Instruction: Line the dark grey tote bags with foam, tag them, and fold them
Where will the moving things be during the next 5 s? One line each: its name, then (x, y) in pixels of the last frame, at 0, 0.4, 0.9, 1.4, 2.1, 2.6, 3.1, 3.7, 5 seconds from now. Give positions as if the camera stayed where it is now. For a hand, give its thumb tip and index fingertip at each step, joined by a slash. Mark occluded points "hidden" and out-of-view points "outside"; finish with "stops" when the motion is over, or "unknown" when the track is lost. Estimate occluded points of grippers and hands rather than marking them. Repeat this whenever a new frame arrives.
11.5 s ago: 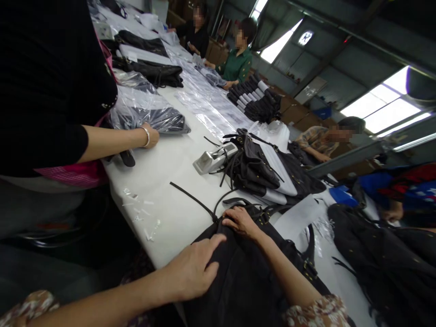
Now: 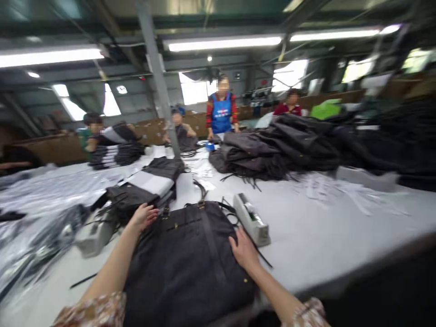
dark grey tote bag: (187, 263) (191, 259) (182, 267) (185, 266) (181, 265) (175, 272) (174, 262) (178, 258) (180, 257)
left hand: (148, 206)/(148, 206) (76, 316)/(84, 303) outside/(114, 291) (114, 303)/(101, 305) (110, 322)/(111, 314) outside/(144, 296) (140, 305)/(135, 294) (156, 314)/(156, 282) (120, 309)/(131, 290)
right hand: (230, 236)/(234, 229) (226, 235)/(231, 227) (224, 234)/(229, 227) (226, 235)/(229, 226) (225, 236)/(227, 229) (224, 276)/(220, 251) (228, 292)/(224, 278) (226, 276)/(224, 265) (220, 272)/(211, 269)

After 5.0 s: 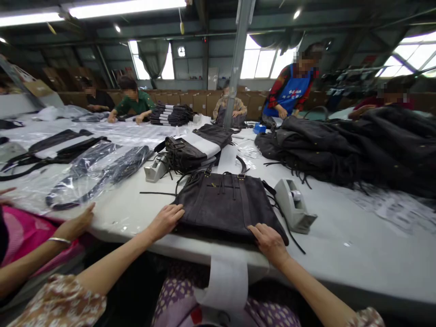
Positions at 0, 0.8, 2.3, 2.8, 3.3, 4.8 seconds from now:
left hand: (178, 219)/(186, 211) (188, 192)/(185, 189) (186, 231)/(191, 209) unknown

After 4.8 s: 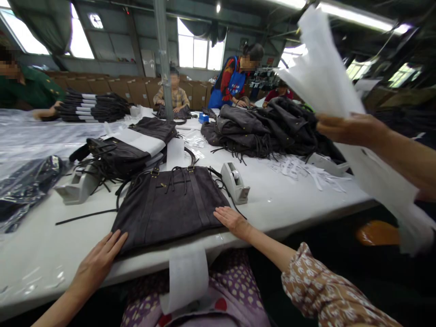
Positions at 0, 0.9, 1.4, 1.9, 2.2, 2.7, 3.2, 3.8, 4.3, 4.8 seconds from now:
dark grey tote bag: (172, 207) (178, 203) (172, 206) (172, 204) (172, 204) (172, 203) (175, 205) (176, 204) (181, 208) (182, 207)
left hand: (106, 253)/(124, 236) (119, 227)/(115, 222) (119, 231)/(121, 231) (119, 230)/(117, 235) (117, 233)/(112, 237) (156, 178)/(153, 165) (166, 228)/(168, 207) (161, 234)/(162, 217) (144, 177)/(138, 176) (149, 179)/(146, 179)

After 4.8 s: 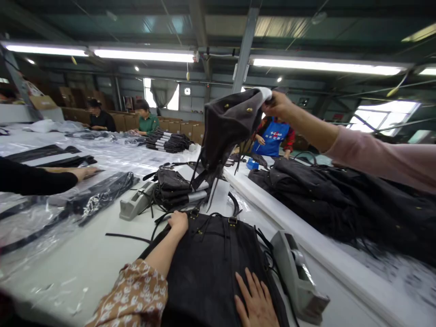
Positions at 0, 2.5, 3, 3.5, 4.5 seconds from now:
dark grey tote bag: (211, 277) (204, 272) (202, 263) (209, 261) (203, 263)
right hand: (238, 297)/(236, 273) (236, 303)/(238, 277) (237, 307)/(238, 278) (241, 311)/(244, 282) (248, 230)/(251, 233)

